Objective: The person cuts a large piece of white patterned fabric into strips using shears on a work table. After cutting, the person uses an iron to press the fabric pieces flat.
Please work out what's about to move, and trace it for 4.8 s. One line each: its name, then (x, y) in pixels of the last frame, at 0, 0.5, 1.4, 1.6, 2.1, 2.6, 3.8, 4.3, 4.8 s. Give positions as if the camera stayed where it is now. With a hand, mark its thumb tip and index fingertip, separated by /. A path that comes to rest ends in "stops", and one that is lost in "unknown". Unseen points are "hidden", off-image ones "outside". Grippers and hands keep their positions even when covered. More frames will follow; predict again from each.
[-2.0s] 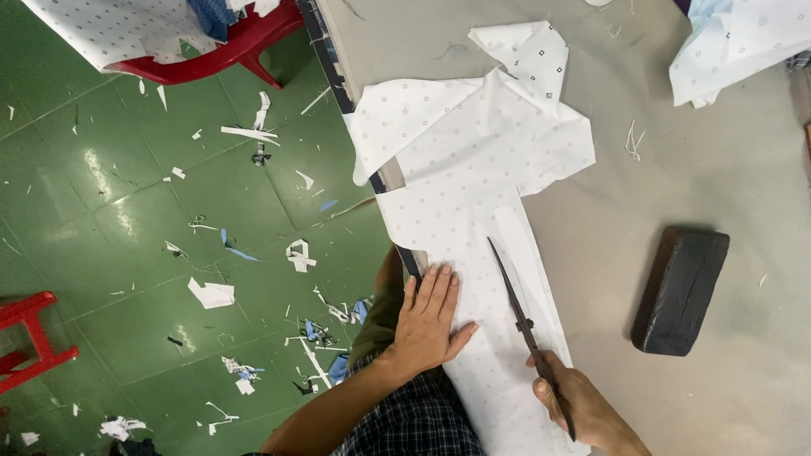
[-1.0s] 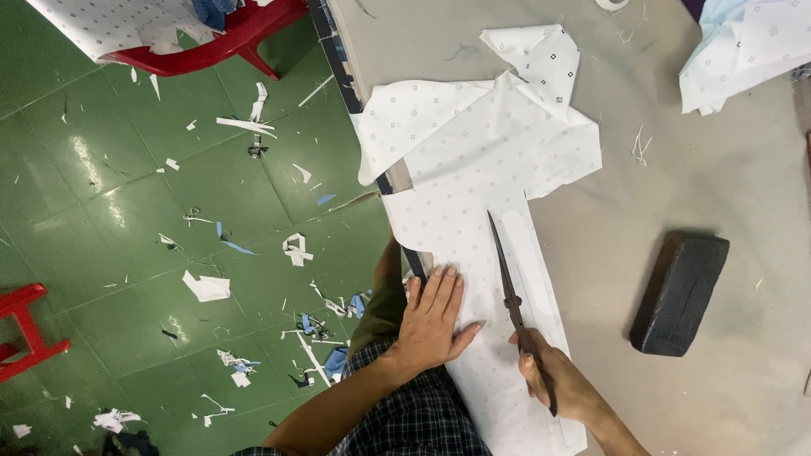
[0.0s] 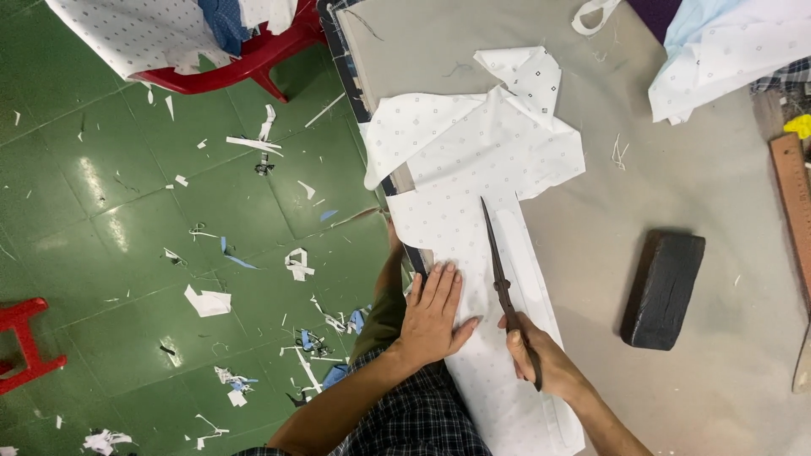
large dark tailor's shears: (504, 293) (532, 349) (525, 361) (436, 309) (397, 269) (372, 347) (416, 225) stops
white patterned fabric piece: (461, 228) (461, 228) (460, 113) (459, 91) (465, 86) stops
left hand: (478, 318)/(461, 274) (486, 339)/(468, 291) outside (463, 85)/(488, 42) (453, 190)/(505, 165) (458, 306)/(508, 294) (468, 176)/(512, 142) stops
right hand: (509, 330)/(497, 332) (539, 392)/(516, 382) (500, 387)/(474, 356) (410, 329)/(393, 307) (355, 283)/(348, 262) (339, 351)/(335, 320) (384, 226)/(370, 216) (386, 226)/(369, 215) (383, 227)/(364, 220)

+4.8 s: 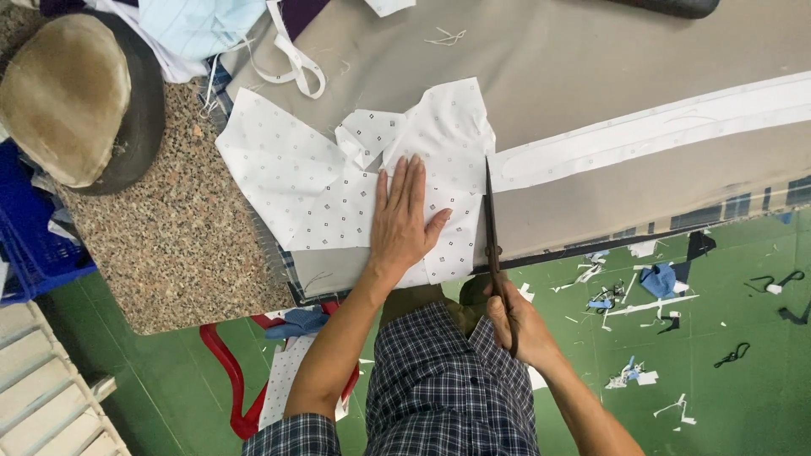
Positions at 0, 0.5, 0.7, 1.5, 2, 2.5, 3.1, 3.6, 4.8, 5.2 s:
large dark tailor's shears: (493, 255) (610, 296) (759, 282) outside outside outside (729, 242) (678, 259) (624, 270) (575, 275)
left hand: (453, 210)/(425, 164) (460, 209)/(433, 164) (551, 210)/(522, 163) (629, 195)/(605, 155) (627, 193)/(604, 154) (623, 193)/(599, 155) (565, 209)/(518, 172) (533, 216)/(500, 175) (533, 217)/(500, 180) (526, 218)/(498, 184)
right hand: (489, 297)/(480, 301) (623, 348)/(592, 340) (772, 327)/(712, 317) outside outside outside (756, 289)/(706, 286) (695, 308)/(658, 304) (637, 319)/(611, 318) (594, 321)/(572, 319)

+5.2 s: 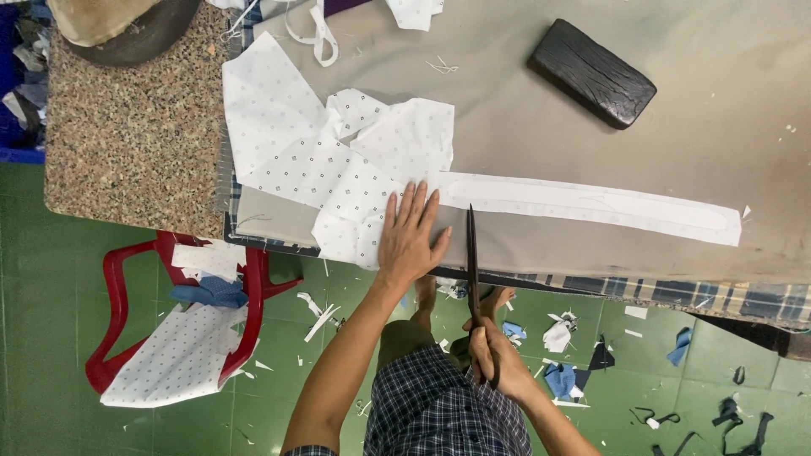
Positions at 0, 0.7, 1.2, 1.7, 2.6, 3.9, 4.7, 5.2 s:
large dark tailor's shears: (474, 294) (559, 312) outside outside outside outside hidden outside
long white fabric strip: (590, 204) (590, 204) (591, 200) (501, 117) (605, 119) (622, 109) (630, 132) (740, 73)
left hand: (450, 228)/(438, 190) (458, 247)/(450, 221) (494, 156)/(481, 152) (518, 80)/(514, 70) (713, 76)/(695, 104) (704, 88)/(639, 103) (708, 129)/(664, 130) outside
right hand: (474, 334)/(460, 335) (540, 353)/(518, 355) (762, 298)/(699, 290) (656, 263)/(640, 284) (712, 250)/(635, 225) (734, 269)/(657, 249) (767, 286)/(681, 258) (691, 256)/(675, 243)

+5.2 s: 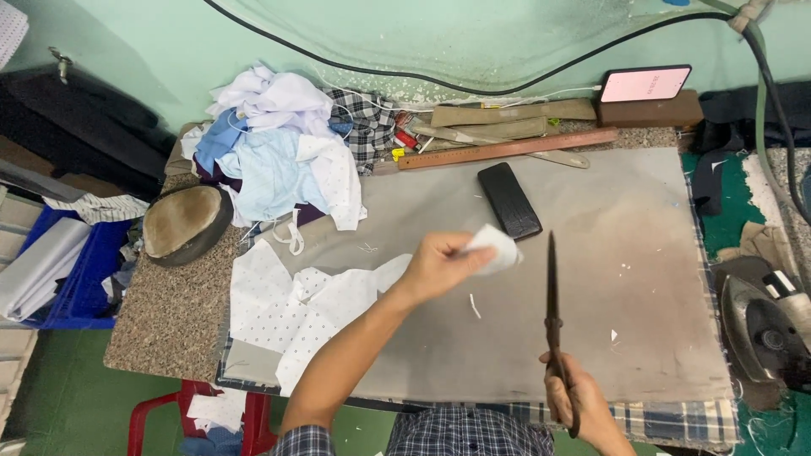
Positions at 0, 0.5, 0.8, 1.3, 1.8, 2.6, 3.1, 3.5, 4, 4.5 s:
large dark tailor's shears: (554, 331) (623, 343) (610, 270) (597, 247) stops
white patterned fabric piece: (302, 308) (302, 308) (302, 308) (318, 314) (312, 323) (421, 364) (434, 359) (430, 356) (386, 216) (424, 331)
long white fabric strip: (488, 251) (433, 201) (432, 208) stops
left hand: (484, 246)/(484, 246) (348, 227)/(337, 219) (333, 324)/(328, 318) (292, 302)/(274, 291) (329, 266)/(331, 276) (382, 354)/(364, 330) (386, 348)/(380, 325) (341, 355)/(338, 347) (207, 252)/(194, 232) (312, 386)/(317, 383)
right hand: (547, 375)/(537, 364) (608, 365)/(612, 375) (603, 297)/(622, 289) (585, 306)/(600, 288) (658, 392)/(678, 382) (559, 369)/(574, 341) (600, 378)/(611, 359) (596, 327)/(599, 325) (662, 267)/(637, 258) (623, 381)/(599, 360)

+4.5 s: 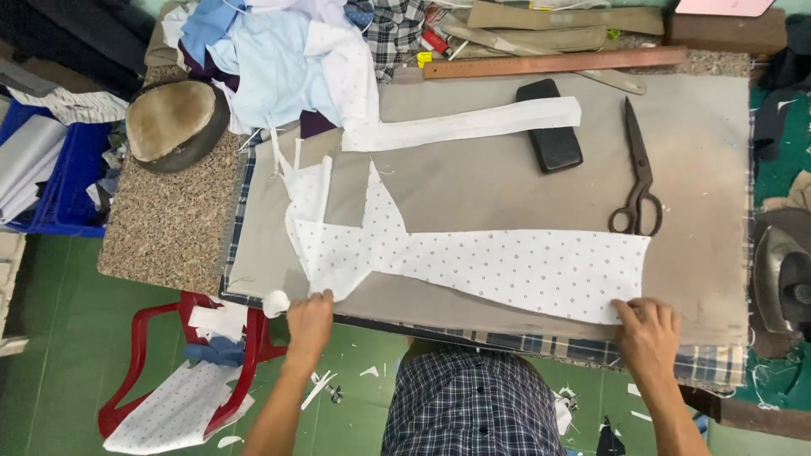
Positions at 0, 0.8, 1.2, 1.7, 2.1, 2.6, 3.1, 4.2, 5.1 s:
black rectangular weight block: (549, 128) (549, 128) (549, 128) (560, 122) (567, 186) (506, 250) (305, 252) (290, 286) (368, 255)
steam iron with hose: (786, 285) (786, 285) (786, 285) (801, 284) (794, 286) (780, 253) (516, 270) (356, 256) (520, 280)
left hand: (321, 304)/(326, 302) (349, 254)/(326, 237) (440, 249)/(413, 224) (629, 182)/(589, 151) (599, 220)/(560, 190) (510, 280)/(503, 251) (317, 273)/(293, 258) (293, 306)/(273, 280) (404, 261)/(400, 225)
right hand: (640, 321)/(618, 301) (562, 294)/(579, 273) (749, 308)/(805, 292) outside outside (757, 241)/(778, 235) (498, 272)/(514, 246) (311, 246)/(338, 233) (508, 254)/(530, 262)

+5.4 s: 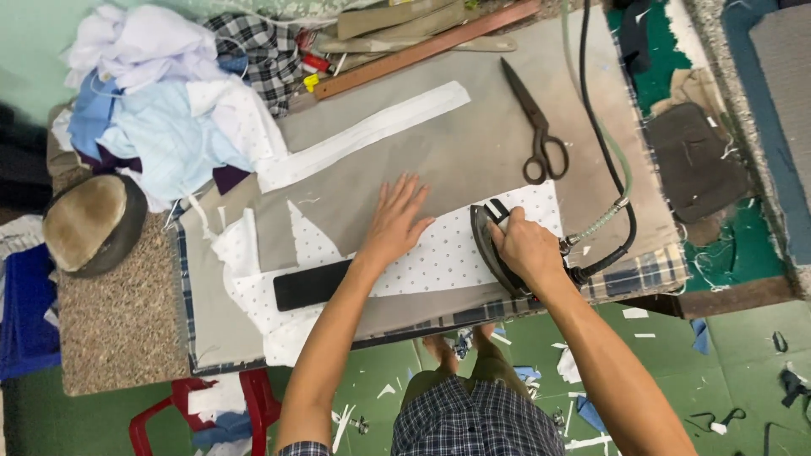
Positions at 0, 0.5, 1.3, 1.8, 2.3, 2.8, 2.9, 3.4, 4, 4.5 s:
black rectangular weight block: (317, 285) (317, 285) (286, 294) (218, 320) (224, 320) (234, 313) (241, 309) (511, 239) (574, 227) (459, 245)
steam iron with hose: (507, 248) (572, 221) (413, 265) (260, 302) (284, 292) (428, 253) (462, 245) (673, 196) (730, 137) (705, 149)
left hand: (436, 219)/(430, 187) (548, 153)/(546, 135) (302, 303)/(289, 276) (220, 322)/(202, 315) (239, 313)/(208, 313) (255, 311)/(220, 307) (262, 308)/(229, 301) (532, 254)/(532, 222) (602, 240)/(595, 207) (484, 255)/(471, 225)
right hand: (489, 226)/(513, 231) (552, 208)/(574, 219) (405, 276)/(410, 252) (253, 306)/(262, 283) (272, 284)/(295, 273) (412, 237)/(437, 237) (447, 231)/(472, 231) (657, 179)/(679, 179) (751, 153)/(746, 131) (520, 176)/(510, 157)

